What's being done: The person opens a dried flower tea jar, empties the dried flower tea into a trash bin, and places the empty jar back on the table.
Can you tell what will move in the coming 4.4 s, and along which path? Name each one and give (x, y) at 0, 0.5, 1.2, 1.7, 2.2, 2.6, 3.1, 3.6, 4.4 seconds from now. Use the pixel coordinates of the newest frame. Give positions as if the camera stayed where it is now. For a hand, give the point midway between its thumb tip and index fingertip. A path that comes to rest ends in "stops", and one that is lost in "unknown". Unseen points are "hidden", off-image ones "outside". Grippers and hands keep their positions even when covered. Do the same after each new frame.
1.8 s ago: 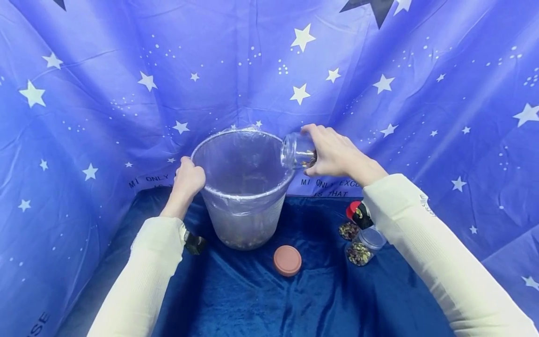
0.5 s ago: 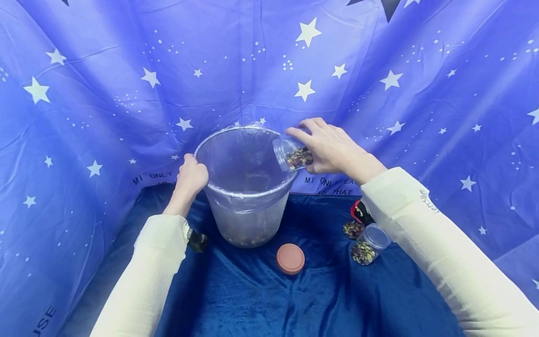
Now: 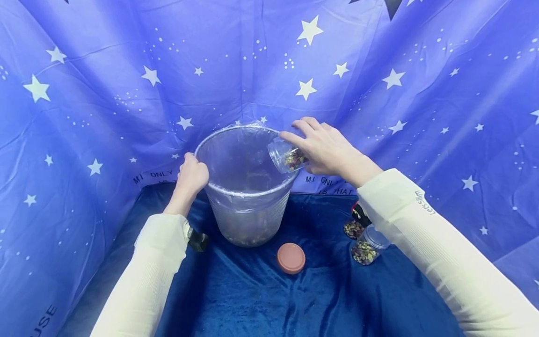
right hand: (299, 149) (297, 146) (298, 144) (300, 143) (298, 147) (299, 139) (300, 135) (300, 141) (293, 142)

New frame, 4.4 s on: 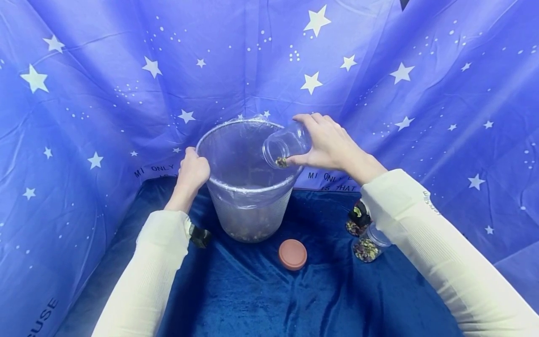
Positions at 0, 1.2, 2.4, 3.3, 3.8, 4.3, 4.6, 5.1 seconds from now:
open clear round jar: (287, 145) (289, 145) (281, 153) (274, 149) (277, 155) (278, 158) (280, 155) (283, 152)
right hand: (297, 138) (301, 134) (276, 143) (273, 137) (274, 151) (275, 154) (278, 150) (283, 143)

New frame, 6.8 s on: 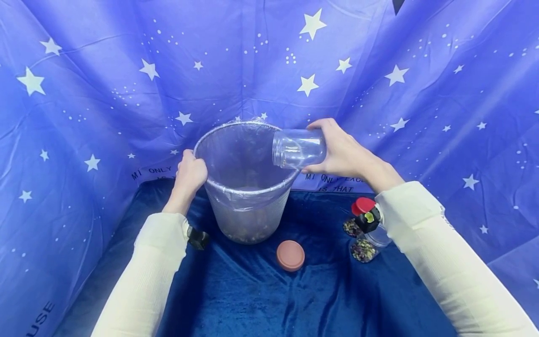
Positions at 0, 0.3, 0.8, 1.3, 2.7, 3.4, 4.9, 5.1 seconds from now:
open clear round jar: (299, 149) (300, 148) (300, 147) (301, 147) (322, 144) (336, 150) (335, 173) (332, 178)
right hand: (313, 148) (313, 149) (313, 149) (316, 148) (333, 147) (345, 151) (343, 174) (339, 179)

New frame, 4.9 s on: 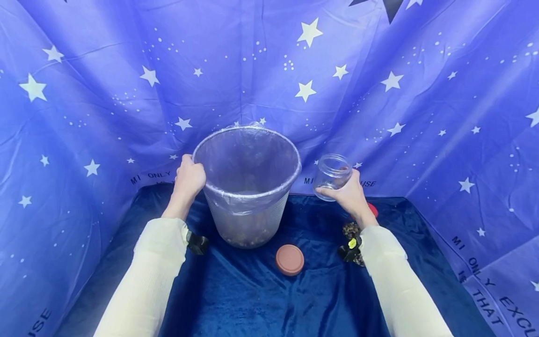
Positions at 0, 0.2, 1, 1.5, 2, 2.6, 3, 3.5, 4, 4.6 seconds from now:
open clear round jar: (333, 177) (330, 181) (326, 200) (324, 209) (323, 216) stops
right hand: (341, 178) (337, 183) (335, 201) (333, 210) (332, 218) (330, 221) (330, 222) (332, 223) stops

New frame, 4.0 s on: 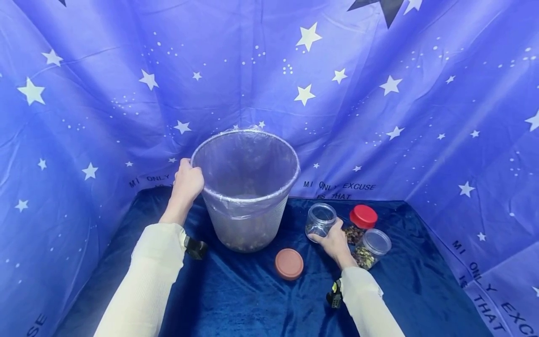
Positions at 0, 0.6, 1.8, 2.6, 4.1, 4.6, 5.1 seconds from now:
left hand: (199, 163) (200, 163) (199, 164) (199, 164) (202, 159) (191, 155) (228, 162)
right hand: (331, 226) (333, 229) (333, 229) (335, 224) (332, 206) (333, 217) (342, 222)

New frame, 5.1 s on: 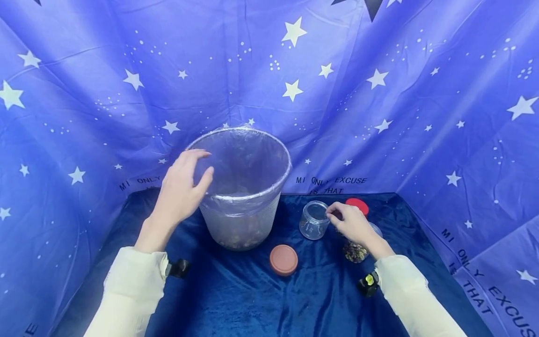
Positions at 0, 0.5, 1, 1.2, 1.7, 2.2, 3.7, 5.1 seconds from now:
flower tea jar with clear lid: (360, 244) (360, 244) (360, 244) (360, 244) (360, 244) (360, 244) (354, 240) (324, 243)
left hand: (217, 161) (261, 184) (298, 207) (307, 221) (306, 233) (304, 242) (290, 243) (298, 246)
right hand: (334, 216) (340, 214) (358, 208) (367, 210) (384, 214) (384, 226) (362, 244) (336, 248)

